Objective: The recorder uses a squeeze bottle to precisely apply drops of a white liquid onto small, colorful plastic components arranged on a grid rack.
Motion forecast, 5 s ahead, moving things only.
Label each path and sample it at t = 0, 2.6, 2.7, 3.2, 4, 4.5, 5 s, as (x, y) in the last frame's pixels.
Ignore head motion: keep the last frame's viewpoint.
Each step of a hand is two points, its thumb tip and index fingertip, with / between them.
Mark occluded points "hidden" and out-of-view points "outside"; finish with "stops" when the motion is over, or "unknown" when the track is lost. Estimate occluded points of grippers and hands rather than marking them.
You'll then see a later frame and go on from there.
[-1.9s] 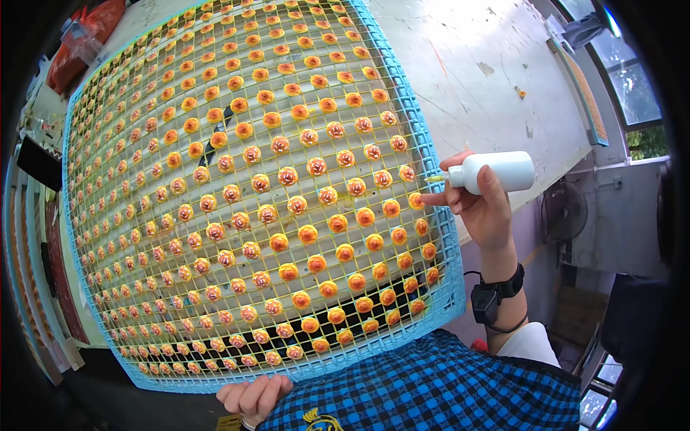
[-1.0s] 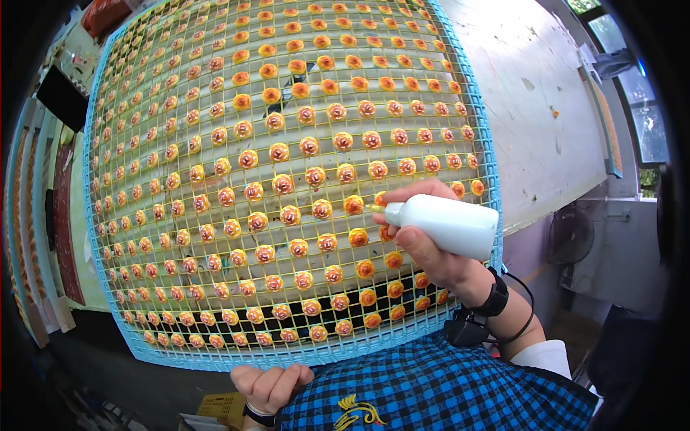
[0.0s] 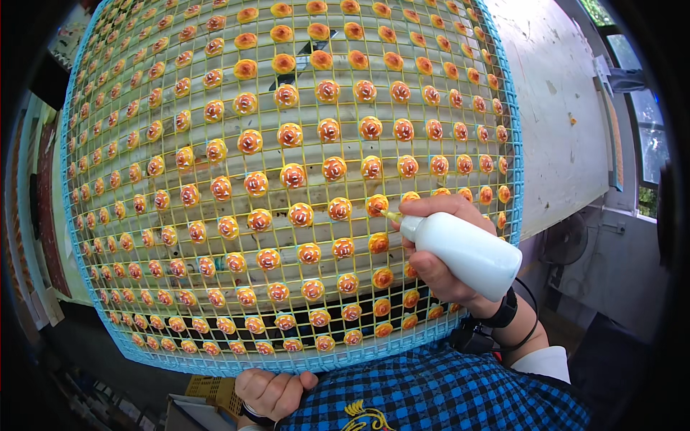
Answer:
white squeeze bottle: (464, 253) (469, 258) (469, 258) (475, 254) (475, 249) (477, 248) (467, 248)
right hand: (405, 262)/(412, 213) (410, 261)/(419, 222) (411, 262)/(421, 221) (419, 255)/(426, 218) (421, 248)/(424, 214) (421, 246)/(426, 212) (409, 254)/(416, 214)

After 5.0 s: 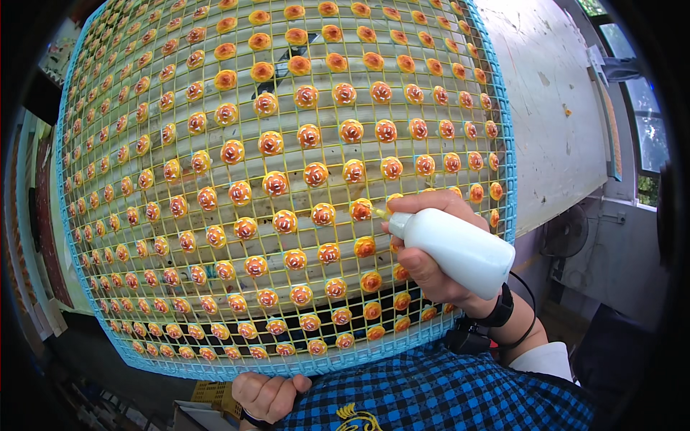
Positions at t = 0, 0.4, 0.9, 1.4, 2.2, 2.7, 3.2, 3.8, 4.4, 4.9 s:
white squeeze bottle: (455, 250) (459, 247) (458, 252) (465, 254) (465, 252) (461, 251) (464, 251) (456, 258) (473, 260) (486, 245)
right hand: (394, 257)/(401, 217) (397, 252)/(404, 212) (396, 259)/(404, 217) (407, 261)/(409, 218) (410, 254)/(409, 218) (403, 256)/(409, 215) (406, 253)/(409, 215) (393, 270)/(401, 218) (420, 269)/(420, 223) (438, 244)/(437, 210)

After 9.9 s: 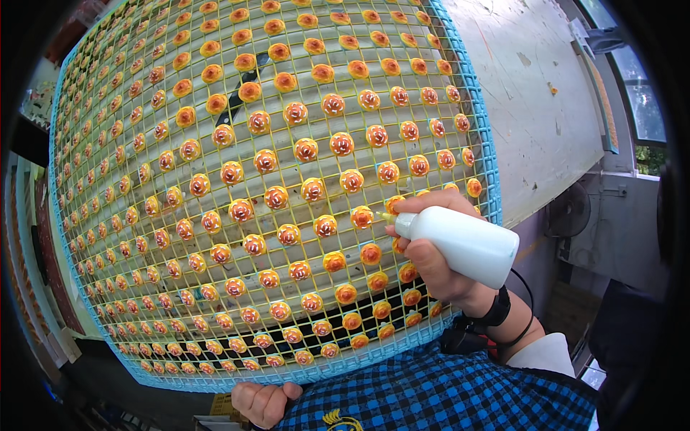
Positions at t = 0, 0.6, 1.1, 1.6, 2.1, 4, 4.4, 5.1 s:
white squeeze bottle: (460, 245) (460, 244) (462, 247) (461, 247) (462, 248) (457, 252) (459, 254) (515, 259)
right hand: (407, 243)/(408, 216) (404, 240)/(407, 212) (406, 249)/(407, 219) (405, 247)/(406, 218) (409, 250)/(408, 221) (403, 259)/(404, 226) (401, 260)/(405, 226) (472, 271)/(456, 232)

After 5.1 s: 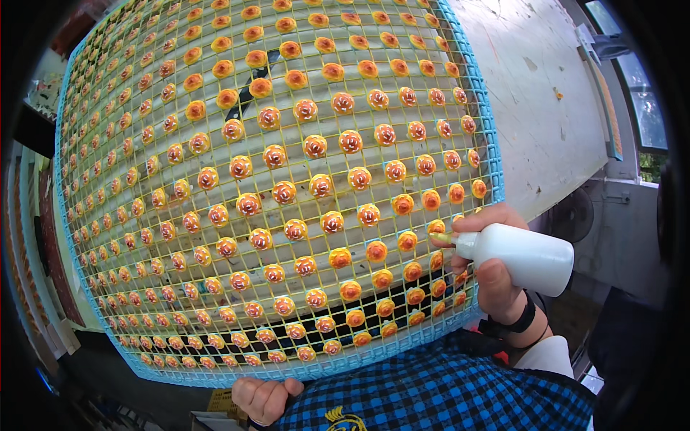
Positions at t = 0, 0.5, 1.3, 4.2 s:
white squeeze bottle: (519, 258) (436, 296) (429, 287) (435, 281)
right hand: (476, 268)/(461, 231) (379, 310)/(384, 263) (374, 299)/(378, 261) (379, 291)/(385, 267)

